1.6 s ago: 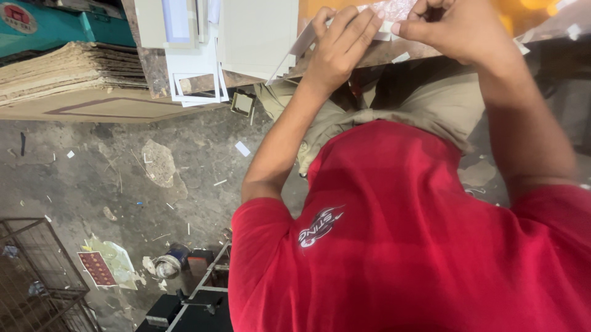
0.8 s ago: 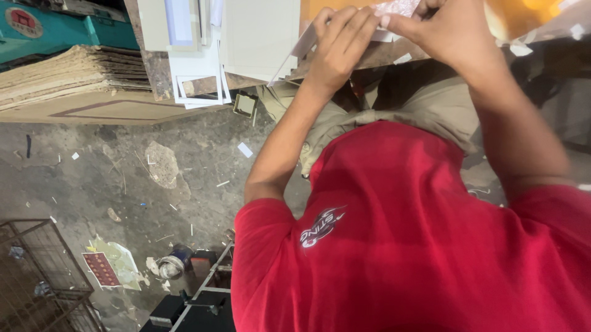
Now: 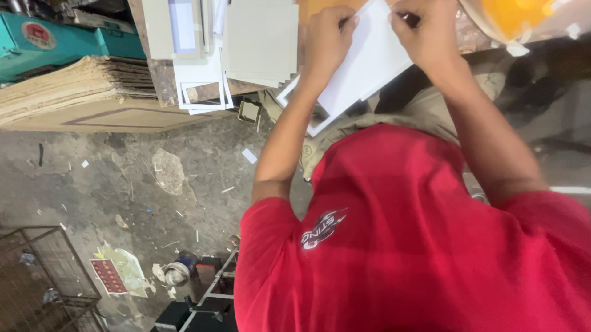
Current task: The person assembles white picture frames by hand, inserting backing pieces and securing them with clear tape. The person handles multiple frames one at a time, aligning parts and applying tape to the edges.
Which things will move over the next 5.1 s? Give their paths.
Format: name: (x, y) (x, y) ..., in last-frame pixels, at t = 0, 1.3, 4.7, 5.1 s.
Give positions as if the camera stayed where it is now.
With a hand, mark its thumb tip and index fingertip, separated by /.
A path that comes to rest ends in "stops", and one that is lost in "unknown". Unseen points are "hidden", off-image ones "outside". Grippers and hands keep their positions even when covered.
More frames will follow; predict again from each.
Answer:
white and grey folding cardboard frame: (356, 65) (355, 72) (356, 94) (386, 78)
left hand: (357, 16)/(355, 12) (365, 10)/(356, 18) (379, 44)/(383, 30) (395, 51)/(396, 50)
right hand: (395, 17)/(396, 12) (384, 19)/(386, 16) (527, 45)/(558, 15) (452, 56)/(450, 43)

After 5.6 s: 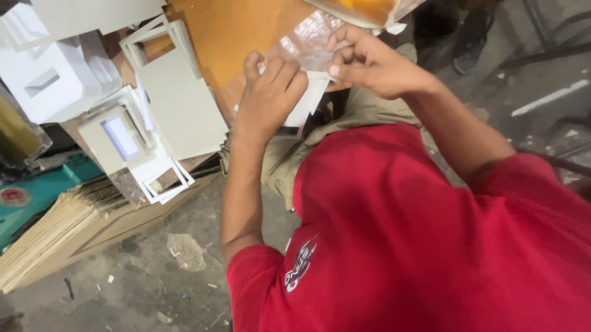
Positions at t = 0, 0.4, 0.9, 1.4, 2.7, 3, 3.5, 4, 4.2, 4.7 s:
white and grey folding cardboard frame: (297, 100) (294, 99) (294, 100) (291, 103) (288, 101) (286, 100) (282, 97) (282, 97) (280, 98) (275, 99)
small piece of tape: (323, 75) (321, 75) (319, 76) (321, 78) (313, 74) stops
left hand: (298, 84)/(300, 79) (295, 86)/(297, 82) (294, 87)/(297, 81) (293, 89)/(297, 79) (288, 88)/(286, 88) (288, 89)/(285, 88) (289, 89)/(288, 87) (289, 88)/(289, 87) (289, 89)/(289, 87) (292, 94)/(294, 89)
right hand: (334, 70)/(329, 49) (330, 68)/(327, 50) (328, 72)/(325, 52) (330, 74)/(327, 51) (324, 68)/(323, 58) (321, 68)/(322, 61) (318, 72)/(315, 54) (318, 70)/(317, 54) (318, 71)/(317, 57) (318, 77)/(314, 62)

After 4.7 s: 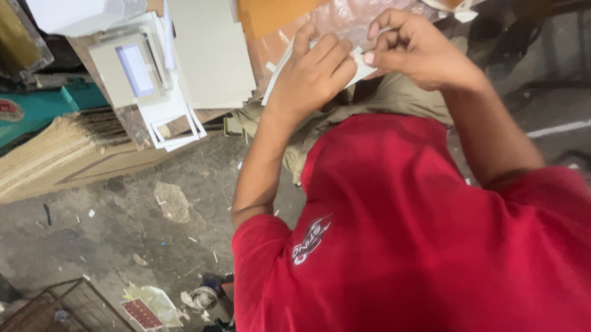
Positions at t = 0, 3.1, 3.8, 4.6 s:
white and grey folding cardboard frame: (319, 72) (349, 41) (353, 46) (353, 46)
left hand: (340, 70)/(344, 65) (288, 1)/outside (285, 10)/outside (285, 10)/outside
right hand: (369, 57)/(369, 40) (327, 4)/outside outside outside/(531, 1)

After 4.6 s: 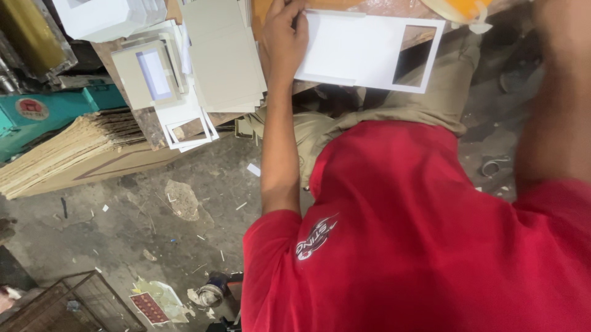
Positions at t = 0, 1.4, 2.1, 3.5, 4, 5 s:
white and grey folding cardboard frame: (367, 51) (325, 29) (351, 76) (325, 64) (320, 61) (319, 59)
small piece of tape: hidden hidden (391, 3) outside outside outside
left hand: (300, 14)/outside (295, 59)/(290, 38) (319, 59)/(310, 43) (296, 49)/(294, 36) (294, 52)/(282, 42) (294, 48)/(281, 39)
right hand: (546, 3)/(554, 4) (416, 64)/outside (369, 51)/outside (348, 1)/outside outside outside

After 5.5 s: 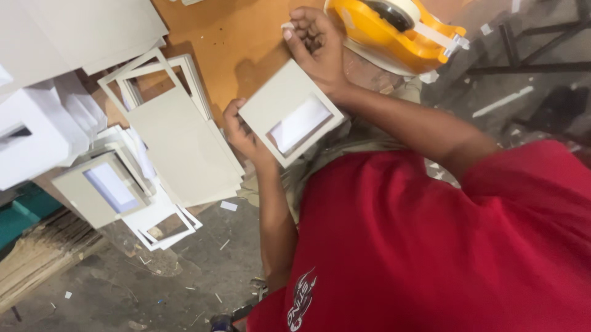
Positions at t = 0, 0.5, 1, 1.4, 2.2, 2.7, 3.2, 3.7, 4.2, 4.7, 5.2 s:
white and grey folding cardboard frame: (291, 113) (290, 119) (292, 116) (290, 123) (328, 169) (324, 167) (324, 165) (316, 169) (319, 172) (317, 167) (321, 170)
small piece of tape: (287, 27) (285, 29) (281, 26) (306, 45) (356, 109) (355, 98) (344, 107) (327, 121) (325, 127) (323, 123) (321, 133)
left hand: (256, 112)/(242, 101) (252, 117)/(243, 107) (253, 115)/(249, 107) (252, 121)/(247, 105) (319, 149)/(322, 130) (314, 149)/(317, 134) (308, 152)/(315, 136) (316, 148)/(317, 135) (318, 151)/(320, 137) (316, 149)/(318, 136) (313, 145)/(314, 137)
right hand: (287, 33)/(292, 13) (286, 36)/(289, 15) (280, 34)/(280, 13) (309, 51)/(304, 49) (362, 116)/(361, 53) (359, 107)/(358, 53) (351, 114)/(348, 65) (334, 127)/(321, 93) (332, 130)/(320, 104) (330, 126)/(315, 101) (326, 136)/(312, 110)

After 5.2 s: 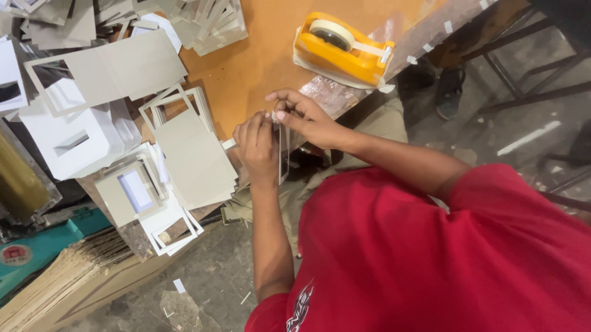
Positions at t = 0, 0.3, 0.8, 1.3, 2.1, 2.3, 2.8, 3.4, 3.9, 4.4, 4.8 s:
white and grey folding cardboard frame: (277, 146) (277, 146) (277, 147) (276, 147) (266, 136) (265, 134) (266, 133) (266, 131) (266, 132) (263, 128) (269, 129)
small piece of tape: (275, 115) (274, 117) (274, 117) (273, 116) (271, 105) (267, 107) (266, 106) (265, 104) (263, 106) (264, 97) hidden
left hand: (270, 125)/(268, 116) (270, 126)/(267, 117) (271, 127)/(268, 117) (270, 127)/(266, 117) (256, 123)/(255, 110) (254, 122)/(254, 109) (256, 119)/(254, 110) (256, 117)/(253, 108) (255, 116)/(252, 109) (247, 120)/(244, 107) (237, 111)/(232, 102)
right hand: (277, 116)/(268, 100) (277, 117)/(268, 102) (277, 117)/(267, 102) (276, 116)/(266, 101) (275, 102)/(268, 73) (273, 105)/(262, 77) (270, 103)/(276, 100) (267, 103)/(271, 98) (265, 103)/(260, 80) (265, 99)/(264, 83) (312, 152)/(273, 90)

